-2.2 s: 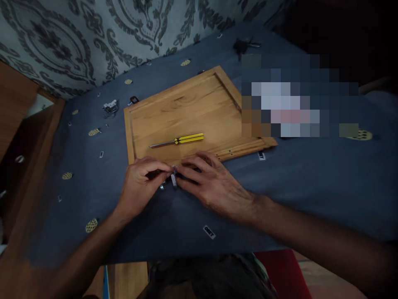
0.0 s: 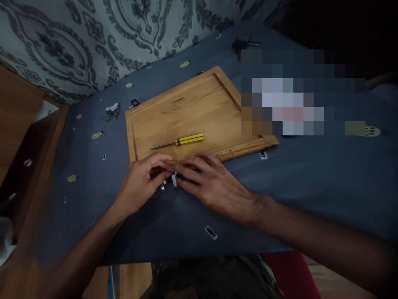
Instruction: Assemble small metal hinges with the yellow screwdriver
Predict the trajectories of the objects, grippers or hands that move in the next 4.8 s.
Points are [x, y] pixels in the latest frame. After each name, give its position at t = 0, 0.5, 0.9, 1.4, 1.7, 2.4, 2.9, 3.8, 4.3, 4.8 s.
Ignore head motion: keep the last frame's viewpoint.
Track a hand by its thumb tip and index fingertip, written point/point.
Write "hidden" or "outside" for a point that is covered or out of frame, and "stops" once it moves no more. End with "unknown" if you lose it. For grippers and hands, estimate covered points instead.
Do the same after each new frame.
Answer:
left hand: [171, 171]/[174, 161] [170, 170]/[174, 158] [171, 171]/[176, 160] [173, 172]/[176, 165] [169, 168]/[170, 162] [179, 185]/[170, 171] [180, 187]/[167, 172] [151, 169]/[149, 166] [102, 154]/[105, 149] [110, 139]/[106, 136]
right hand: [182, 185]/[178, 182] [183, 185]/[176, 182] [184, 185]/[176, 183] [183, 185]/[177, 183] [184, 184]/[176, 183] [183, 185]/[177, 184] [183, 183]/[177, 184] [189, 178]/[176, 184] [193, 178]/[177, 184] [190, 176]/[175, 184]

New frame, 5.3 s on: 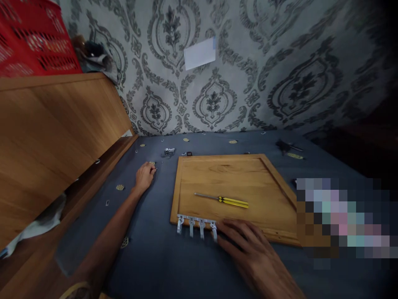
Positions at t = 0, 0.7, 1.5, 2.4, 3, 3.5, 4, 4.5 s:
left hand: [158, 169]/[155, 165] [184, 184]/[183, 187] [210, 217]/[207, 221] [213, 218]/[208, 221] [216, 218]/[211, 220] [210, 243]/[211, 225] [210, 240]/[211, 227] [213, 239]/[210, 228]
right hand: [230, 240]/[212, 241] [229, 241]/[212, 239] [224, 243]/[215, 239] [222, 244]/[214, 238] [222, 245]/[214, 239] [220, 249]/[215, 241] stops

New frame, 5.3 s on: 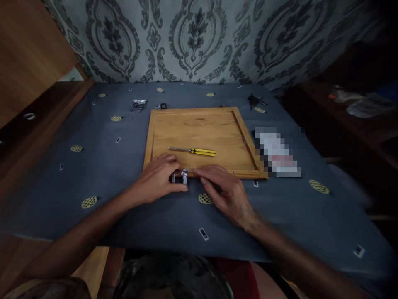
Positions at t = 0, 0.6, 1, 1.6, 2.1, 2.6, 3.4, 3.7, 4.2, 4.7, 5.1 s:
right hand: [202, 178]/[190, 174] [189, 170]/[180, 171] [188, 170]/[181, 169] [187, 172]/[181, 172] [185, 171]/[180, 171] [188, 169]/[183, 171] [187, 175]/[178, 174] [191, 174]/[178, 176] [195, 172]/[179, 173] [207, 155]/[201, 145] [206, 159]/[203, 154]

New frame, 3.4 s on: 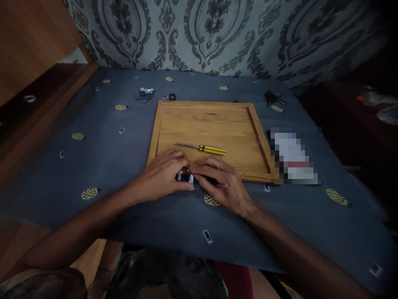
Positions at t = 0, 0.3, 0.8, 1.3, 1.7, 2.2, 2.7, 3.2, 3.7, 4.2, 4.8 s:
smartphone with lit screen: [292, 156] [292, 156] [292, 156] [292, 156] [292, 156] [292, 156] [294, 149] [297, 155] [304, 157] [309, 157] [318, 166]
left hand: [193, 186]/[186, 174] [193, 186]/[186, 174] [193, 186]/[187, 174] [191, 185]/[189, 173] [187, 182]/[188, 173] [187, 180]/[188, 172] [187, 181]/[188, 173] [185, 180]/[188, 172] [187, 180]/[188, 173] stops
right hand: [194, 174]/[185, 172] [198, 173]/[185, 174] [203, 171]/[187, 170] [216, 153]/[210, 142] [215, 157]/[212, 152] [213, 159]/[213, 155] [284, 152]/[305, 139] [283, 153]/[315, 137] [307, 145]/[298, 145] [304, 146]/[299, 145] [294, 149]/[283, 148]

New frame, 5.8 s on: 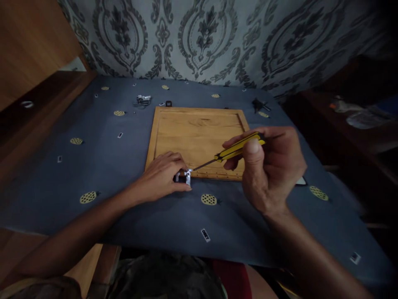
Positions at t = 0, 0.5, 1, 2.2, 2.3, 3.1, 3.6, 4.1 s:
yellow screwdriver: [229, 153] [216, 152] [211, 153] [205, 152] [205, 153] [217, 151] [212, 153] [198, 149]
right hand: [246, 138]/[246, 140] [227, 140]/[227, 142] [219, 145]/[219, 144] [196, 152]/[206, 152] [196, 154]/[206, 151] [210, 150]/[215, 151] [204, 155]/[210, 153] [188, 157]/[189, 147]

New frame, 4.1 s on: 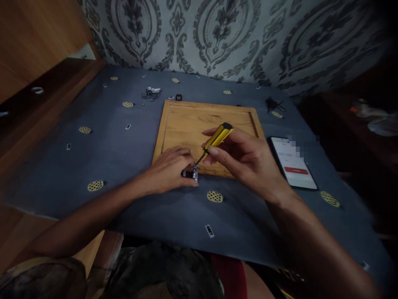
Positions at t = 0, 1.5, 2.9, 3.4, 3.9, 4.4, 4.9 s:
yellow screwdriver: [213, 144] [227, 149] [223, 151] [226, 153] [228, 153] [229, 153] [225, 156]
right hand: [203, 152]/[203, 142] [210, 151]/[219, 154] [210, 158]/[210, 150] [209, 155]/[217, 158] [215, 159]/[217, 162] [219, 163]/[217, 163] [215, 163]/[214, 163]

